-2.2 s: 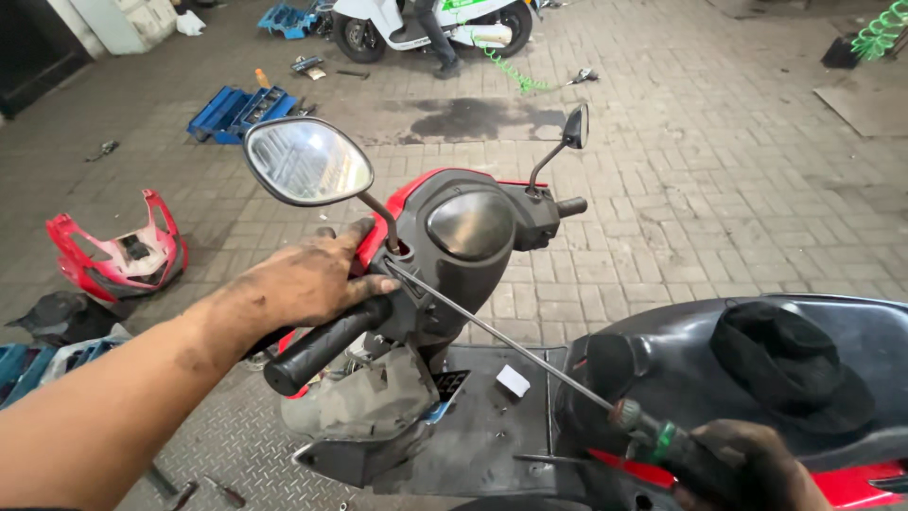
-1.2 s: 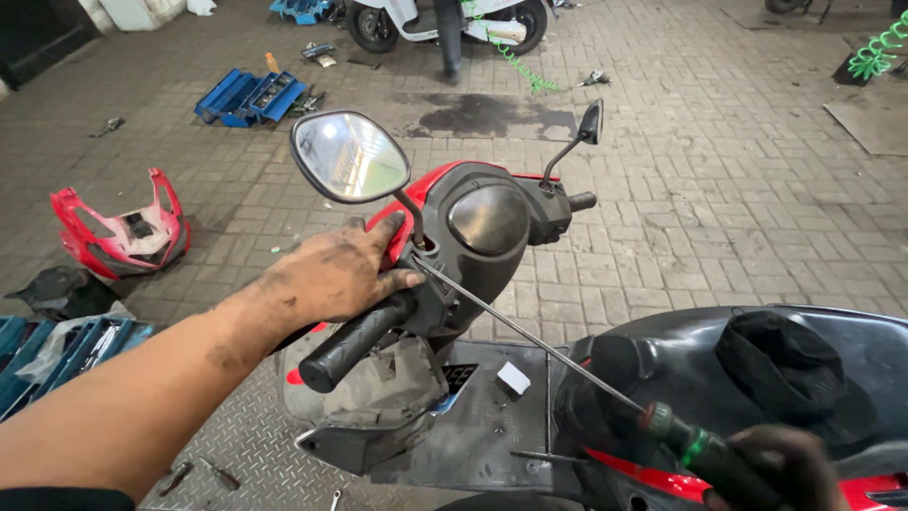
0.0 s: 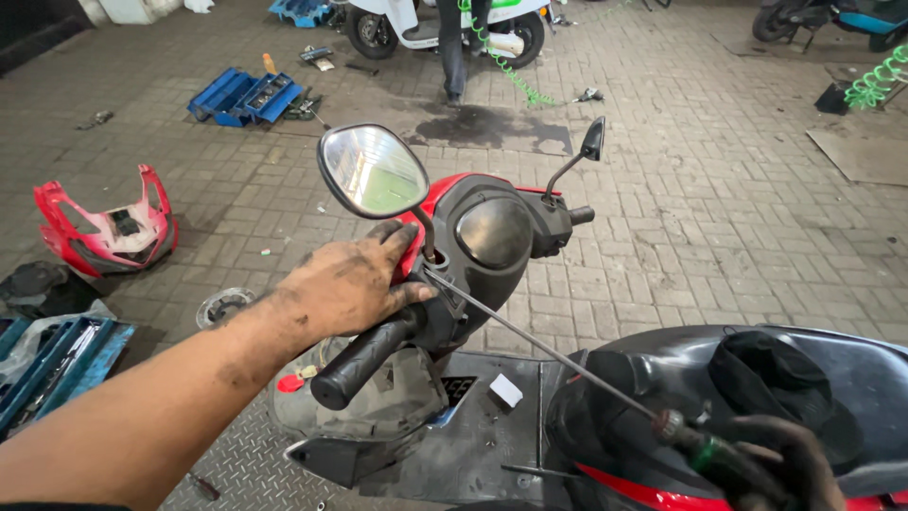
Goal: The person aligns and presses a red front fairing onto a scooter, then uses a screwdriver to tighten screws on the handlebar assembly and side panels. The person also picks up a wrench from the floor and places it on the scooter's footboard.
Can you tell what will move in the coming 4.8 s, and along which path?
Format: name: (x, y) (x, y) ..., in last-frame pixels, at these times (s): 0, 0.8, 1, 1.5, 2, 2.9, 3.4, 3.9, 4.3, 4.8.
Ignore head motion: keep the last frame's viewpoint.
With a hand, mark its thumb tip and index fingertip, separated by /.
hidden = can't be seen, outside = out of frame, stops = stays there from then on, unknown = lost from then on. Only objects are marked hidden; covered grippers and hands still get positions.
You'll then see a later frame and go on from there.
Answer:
long screwdriver with green and black handle: (624, 399) (614, 397) (621, 395) (622, 399) (622, 389) (706, 378) (699, 375) (748, 395) (753, 392) (740, 390)
left hand: (428, 296)/(412, 225) (430, 296)/(415, 225) (427, 295)/(410, 224) (427, 294)/(411, 224) (430, 296)/(415, 228) (601, 405)/(586, 358) (490, 431)/(479, 426) (462, 405)/(453, 406) (487, 426)/(474, 419) (493, 418)/(486, 415)
right hand: (749, 470)/(751, 443) (707, 480)/(754, 445) (741, 481)/(755, 441) (730, 493)/(745, 440) (723, 461)/(734, 432) (745, 429)/(742, 433) (735, 430)/(733, 419) (780, 466)/(784, 456) (784, 465)/(786, 454) (779, 465)/(780, 449)

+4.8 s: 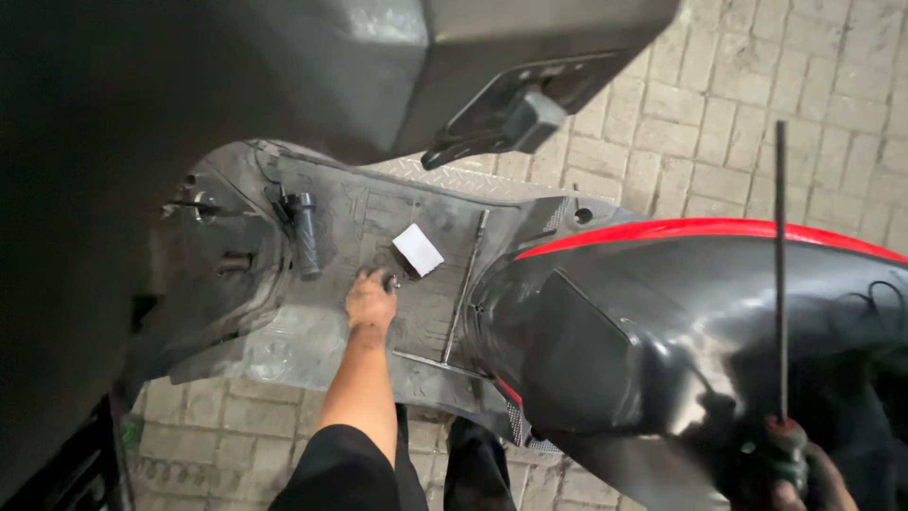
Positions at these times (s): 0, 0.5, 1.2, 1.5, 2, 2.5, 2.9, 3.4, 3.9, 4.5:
long screwdriver with green and black handle: (783, 334) (643, 394) (681, 431) (690, 429) (654, 421) (683, 408) (682, 428) outside outside outside
small metal screw: (390, 280) (458, 296) outside outside (748, 469) (599, 123) (607, 156) (874, 98) hidden hidden
left hand: (394, 280)/(386, 271) (450, 300)/(445, 293) outside outside (760, 496)/(731, 410) unknown
right hand: (776, 466)/(789, 431) (696, 485)/(707, 442) outside/(758, 506) outside/(767, 505) outside/(743, 496) outside/(738, 502) outside outside outside outside

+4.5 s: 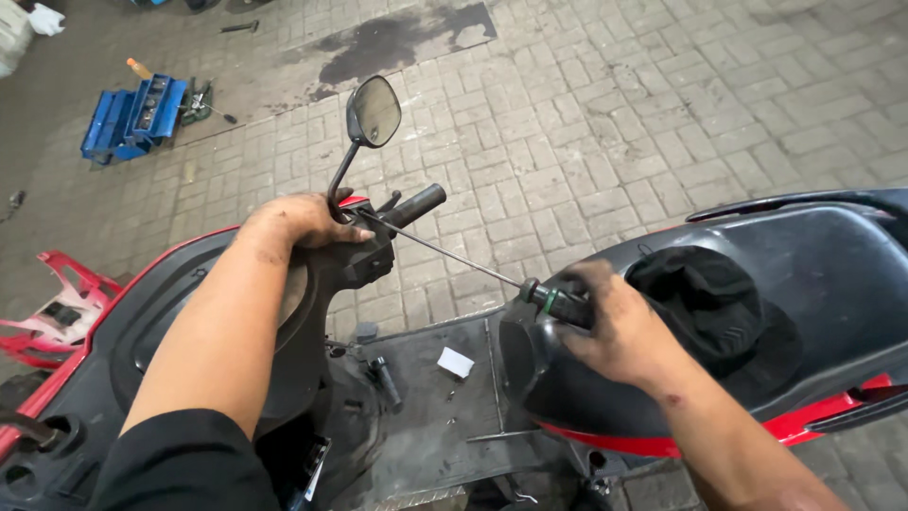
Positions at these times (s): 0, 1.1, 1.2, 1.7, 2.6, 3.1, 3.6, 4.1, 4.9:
long screwdriver with green and black handle: (485, 271) (494, 271) (494, 268) (499, 265) (500, 257) (487, 265) (493, 262) (491, 261) (478, 269)
left hand: (368, 241)/(348, 193) (367, 241)/(339, 221) (365, 243)/(343, 217) (364, 245)/(336, 221) stops
right hand: (559, 325)/(565, 280) (574, 319)/(587, 289) (578, 317)/(589, 298) (586, 301)/(597, 283) (589, 284)/(595, 286) (563, 307)/(581, 275) (570, 304)/(583, 282) (577, 286)/(579, 292) (550, 317)/(549, 283)

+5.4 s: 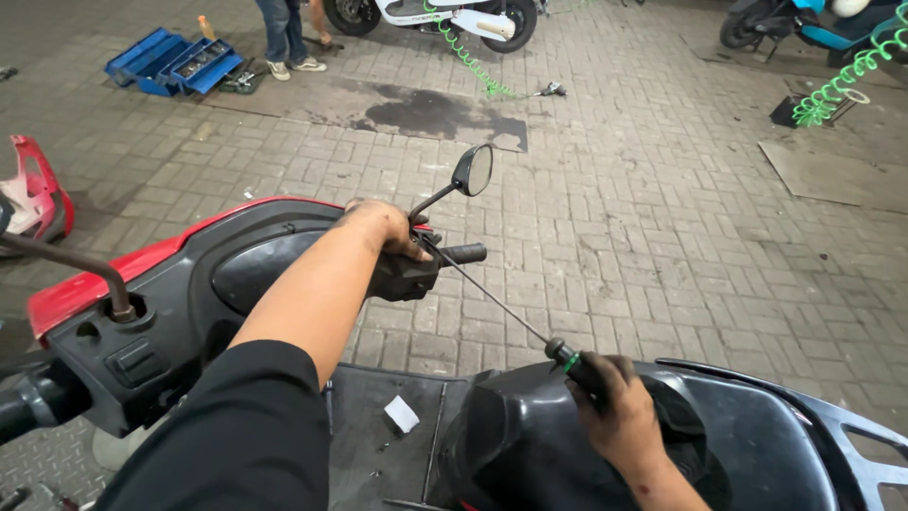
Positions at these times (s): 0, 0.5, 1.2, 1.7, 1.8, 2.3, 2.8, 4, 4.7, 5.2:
long screwdriver with green and black handle: (521, 321) (519, 323) (523, 320) (525, 321) (523, 320) (535, 322) (533, 321) (538, 303) (532, 306) (542, 308)
left hand: (429, 262)/(402, 239) (428, 263)/(398, 243) (429, 264)/(396, 237) outside outside outside outside (74, 492)/outside (70, 492)/outside (55, 497)/outside
right hand: (571, 386)/(587, 358) (568, 385)/(584, 352) (581, 361)/(578, 352) (587, 341)/(571, 367) (587, 338)/(571, 364) (597, 341)/(579, 351) (583, 353)/(585, 333) (600, 340)/(605, 320) (606, 328)/(591, 325) (611, 343)/(617, 328)

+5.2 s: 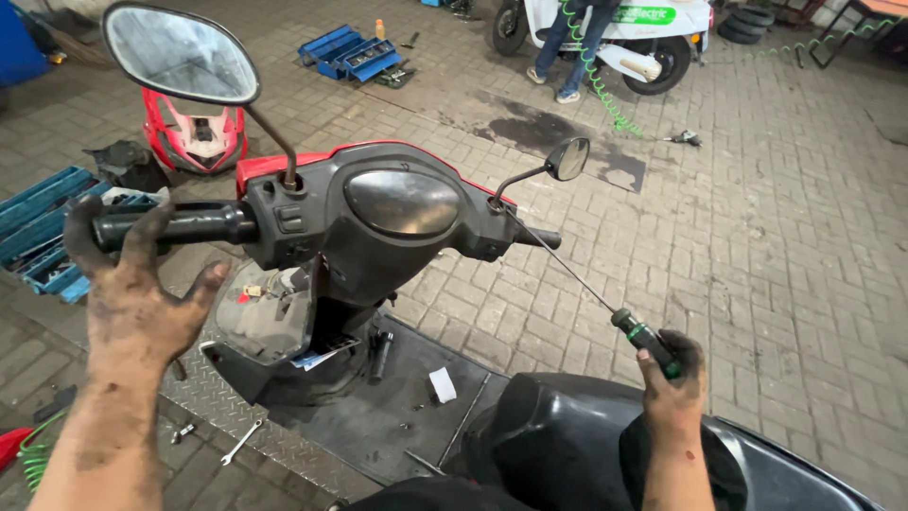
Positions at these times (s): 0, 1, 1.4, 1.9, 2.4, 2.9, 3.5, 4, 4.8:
long screwdriver with green and black handle: (596, 295) (585, 314) (578, 321) (581, 319) (576, 324) (584, 333) (566, 321) stops
left hand: (223, 275)/(167, 204) (506, 229)/(506, 215) (506, 227)/(512, 216) (510, 231)/(506, 230) (509, 224)/(506, 216) (511, 221)/(509, 215) (509, 218)/(506, 211) (507, 221)/(511, 203) (483, 198)/(479, 196)
right hand: (653, 343)/(665, 334) (646, 368)/(641, 357) (638, 377)/(632, 363) (638, 377)/(637, 361) (617, 376)/(636, 360) (610, 385)/(633, 366) (586, 392)/(623, 375) (609, 381)/(605, 385) (589, 392)/(619, 381)

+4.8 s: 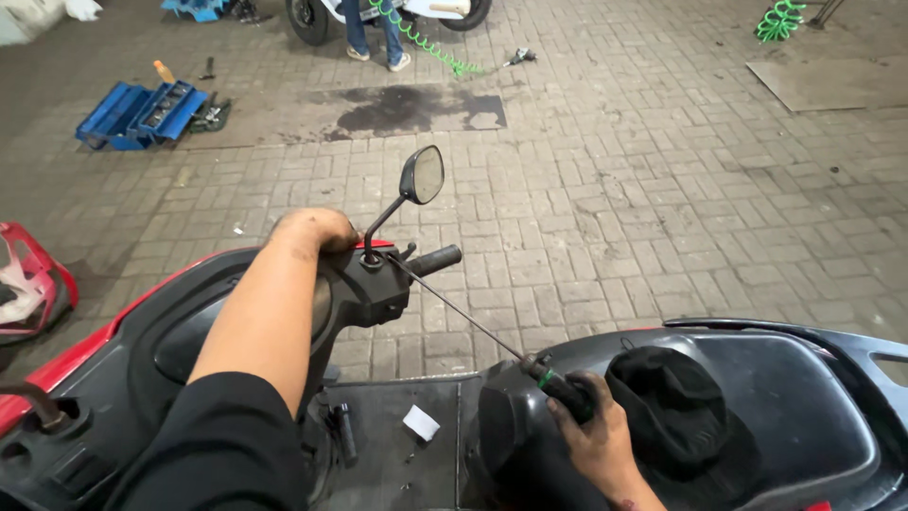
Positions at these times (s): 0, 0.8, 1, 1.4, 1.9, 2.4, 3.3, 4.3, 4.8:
left hand: (350, 250)/(346, 246) (362, 249)/(363, 223) (360, 247)/(367, 218) (360, 248)/(369, 228) (328, 194)/(327, 182) (373, 243)/(382, 225) (385, 261)/(388, 250) (385, 264)/(378, 255) (385, 267)/(384, 256)
right hand: (555, 403)/(576, 375) (568, 390)/(581, 361) (562, 397)/(575, 368) (562, 410)/(575, 374) stops

